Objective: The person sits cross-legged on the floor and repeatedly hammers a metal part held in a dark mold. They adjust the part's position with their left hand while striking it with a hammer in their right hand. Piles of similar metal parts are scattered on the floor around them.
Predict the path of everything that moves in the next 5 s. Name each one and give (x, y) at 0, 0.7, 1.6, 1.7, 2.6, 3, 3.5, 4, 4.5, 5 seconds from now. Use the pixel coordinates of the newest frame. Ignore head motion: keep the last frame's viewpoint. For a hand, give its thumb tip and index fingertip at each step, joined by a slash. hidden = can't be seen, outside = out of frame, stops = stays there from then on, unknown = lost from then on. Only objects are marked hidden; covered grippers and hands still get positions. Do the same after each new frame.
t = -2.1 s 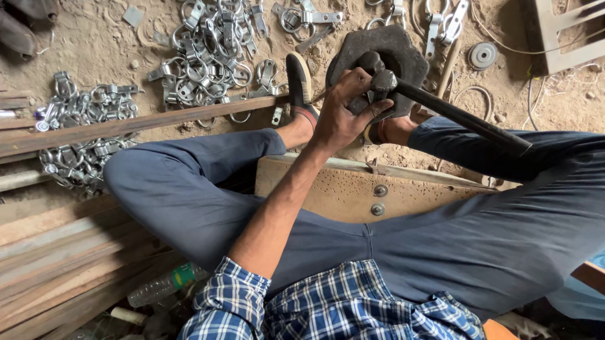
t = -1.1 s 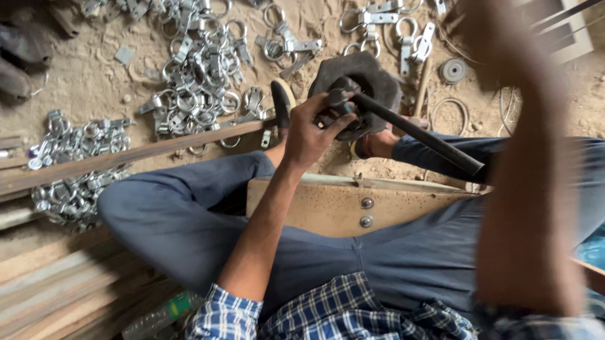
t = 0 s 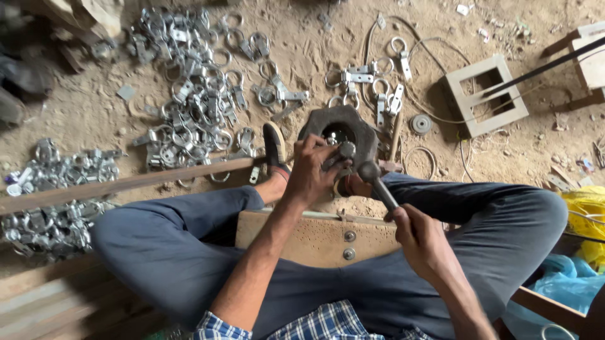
hammer with dark metal handle: (384, 194) (376, 175) (366, 182) (370, 183) (376, 177) (362, 177) (485, 158) (385, 169) (378, 195) (379, 184)
short steel punch: (343, 153) (331, 153) hidden hidden hidden (329, 159) (337, 153) (334, 152) (340, 162) (338, 159)
right hand: (394, 213)/(392, 225) (381, 194)/(391, 196) (375, 203)/(385, 189) (372, 204)/(382, 187) (396, 193)/(389, 187) (374, 191)/(375, 192) (482, 195)/(454, 181) (396, 180)/(391, 199) (394, 200)/(382, 223) (391, 196)/(389, 221)

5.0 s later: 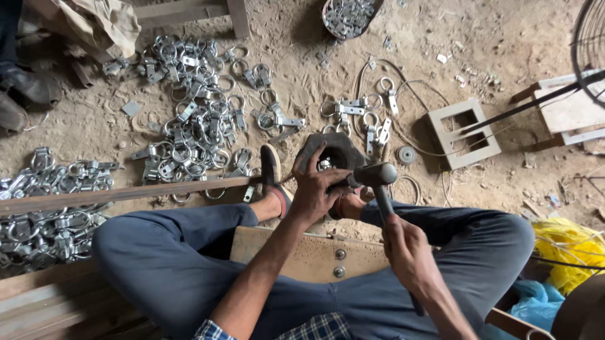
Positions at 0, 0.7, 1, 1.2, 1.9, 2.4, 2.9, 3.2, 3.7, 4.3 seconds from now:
hammer with dark metal handle: (385, 206) (491, 196) (388, 200) (481, 187) (425, 209) (469, 215) (409, 208) (404, 208) (408, 206) (394, 208)
short steel punch: (344, 181) (353, 175) (347, 176) (347, 174) (344, 174) (344, 174) (344, 201) (346, 189) (347, 180) (351, 177)
left hand: (353, 189)/(352, 170) (355, 187)/(352, 170) (354, 186)/(351, 171) (351, 186)/(348, 171) (347, 187)/(345, 171) (348, 188)/(343, 173) (343, 212)/(343, 190) (349, 198)/(345, 188) (354, 192)/(346, 181) (357, 186)/(353, 169)
right hand: (393, 219)/(389, 243) (499, 221)/(463, 244) (399, 205)/(396, 241) (487, 223)/(449, 240) (419, 228)/(404, 238) (458, 230)/(421, 241) (422, 211)/(408, 244) (416, 213)/(402, 243) (421, 209)/(406, 240) (404, 215)/(392, 242)

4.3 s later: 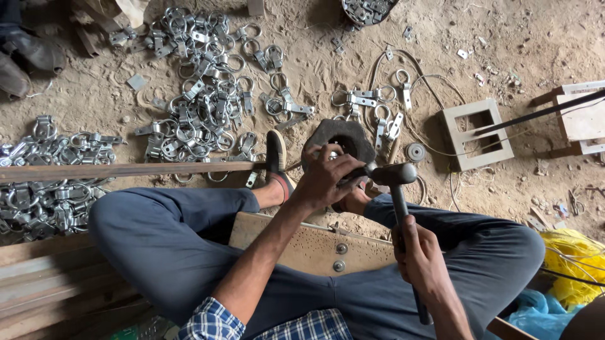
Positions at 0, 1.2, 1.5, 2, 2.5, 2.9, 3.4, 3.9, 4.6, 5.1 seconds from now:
hammer with dark metal handle: (401, 210) (447, 216) (399, 190) (382, 199) (364, 201) (562, 258) (423, 186) (382, 201) (383, 209) (402, 237)
short steel punch: (357, 174) (345, 171) (338, 177) (337, 173) (326, 188) (338, 180) (336, 178) (334, 178) (335, 176) (344, 179)
left hand: (363, 183)/(361, 165) (347, 183)/(346, 168) (346, 186)/(343, 170) (346, 185)/(343, 168) (342, 184)/(342, 170) (342, 192)/(342, 174) (340, 191)/(339, 172) (335, 192)/(340, 173) (341, 186)/(346, 158) (322, 159)/(334, 127)
right hand: (411, 217)/(396, 244) (415, 223)/(408, 232) (414, 208)/(407, 238) (396, 207)/(389, 234) (381, 216)/(384, 233) (493, 243)/(447, 255) (443, 206)/(420, 243) (389, 208)/(386, 241) (396, 212)/(382, 244) (413, 228)/(388, 243)

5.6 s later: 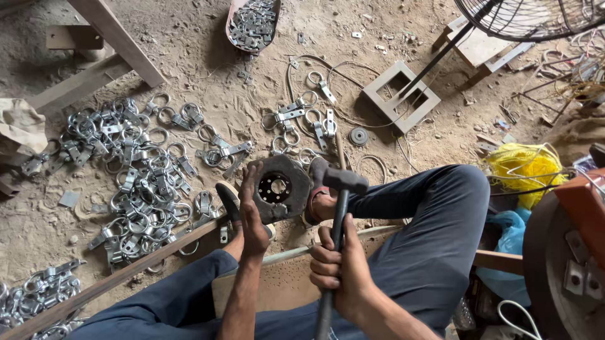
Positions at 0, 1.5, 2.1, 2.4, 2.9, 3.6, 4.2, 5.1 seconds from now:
hammer with dark metal handle: (337, 222) (305, 215) (317, 207) (326, 212) (294, 251) (342, 232) (324, 247) (334, 247)
short steel punch: (279, 211) (270, 192) (270, 192) (269, 192) (272, 202) (277, 216) stops
left hand: (248, 207)/(253, 168) (274, 191)/(285, 210) (273, 181)/(284, 198) (267, 182)/(283, 195) (246, 204)/(254, 168) (292, 222)/(240, 185) (293, 222)/(225, 185) (294, 223)/(224, 190)
right hand: (348, 216)/(332, 248) (310, 212)/(317, 239) (329, 200)/(323, 230) (340, 203)/(328, 234) (313, 250)/(303, 285) (344, 225)/(333, 249) (335, 242)/(323, 270) (338, 244)/(322, 274)

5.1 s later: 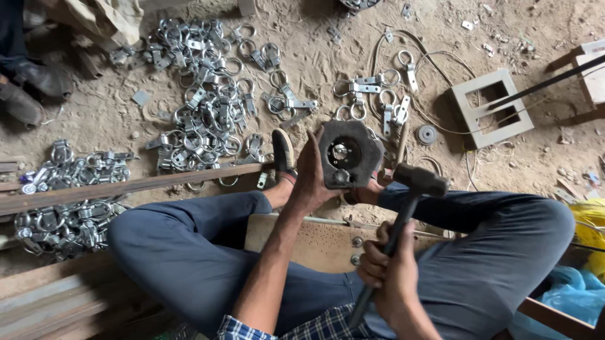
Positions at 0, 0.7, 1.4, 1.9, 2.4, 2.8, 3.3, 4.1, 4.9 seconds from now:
hammer with dark metal handle: (399, 225) (438, 232) (413, 227) (410, 218) (410, 213) (409, 214) (408, 216) (409, 219) (410, 232)
short steel punch: (340, 178) (370, 176) (303, 258) (327, 264) stops
small metal piece: hidden hidden hidden (347, 250) (352, 223) (339, 175) (333, 179) hidden (333, 180)
left hand: (355, 191)/(307, 134) (374, 150)/(390, 157) (365, 234)/(357, 236) (352, 252)/(349, 244) (353, 222)/(355, 214) (328, 193)/(335, 178) (331, 195)/(324, 186) (329, 193)/(324, 188) (327, 191)/(325, 184)
right hand: (404, 224)/(378, 244) (449, 231)/(429, 248) (417, 226)/(405, 246) (417, 219)/(401, 241) (416, 216)/(401, 238) (416, 216)/(401, 237) (415, 218)/(401, 237) (415, 225)/(403, 245) (418, 225)/(404, 245)

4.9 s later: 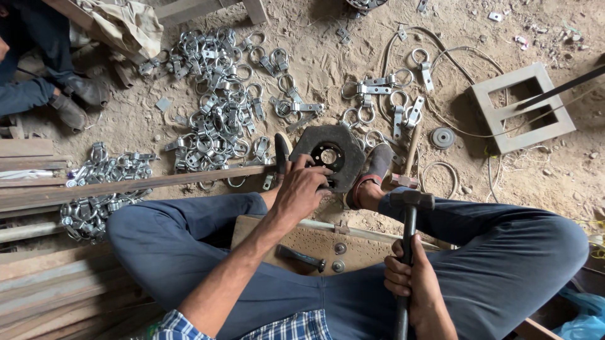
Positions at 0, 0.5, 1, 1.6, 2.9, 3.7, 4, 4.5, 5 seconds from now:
hammer with dark metal handle: (408, 241) (408, 238) (408, 237) (410, 238) (416, 194) (429, 206) (420, 238) stops
short steel punch: (302, 258) (302, 258) (315, 257) (320, 156) (331, 161) (321, 165) (314, 226) (315, 270) (305, 264)
left hand: (328, 194)/(326, 186) (324, 223)/(324, 210) (306, 259)/(310, 248) (328, 169)/(327, 158) (337, 175)/(335, 162) (328, 178)/(327, 165) (320, 236)/(319, 226) (320, 259)/(318, 247) (324, 181)/(326, 181)
right hand: (418, 234)/(400, 254) (418, 232)/(401, 254) (415, 236)/(400, 256) (419, 236)/(402, 257) (434, 205)/(401, 235) (441, 217)/(416, 245) (431, 241)/(412, 267) (426, 240)/(411, 266) (425, 237)/(410, 262)

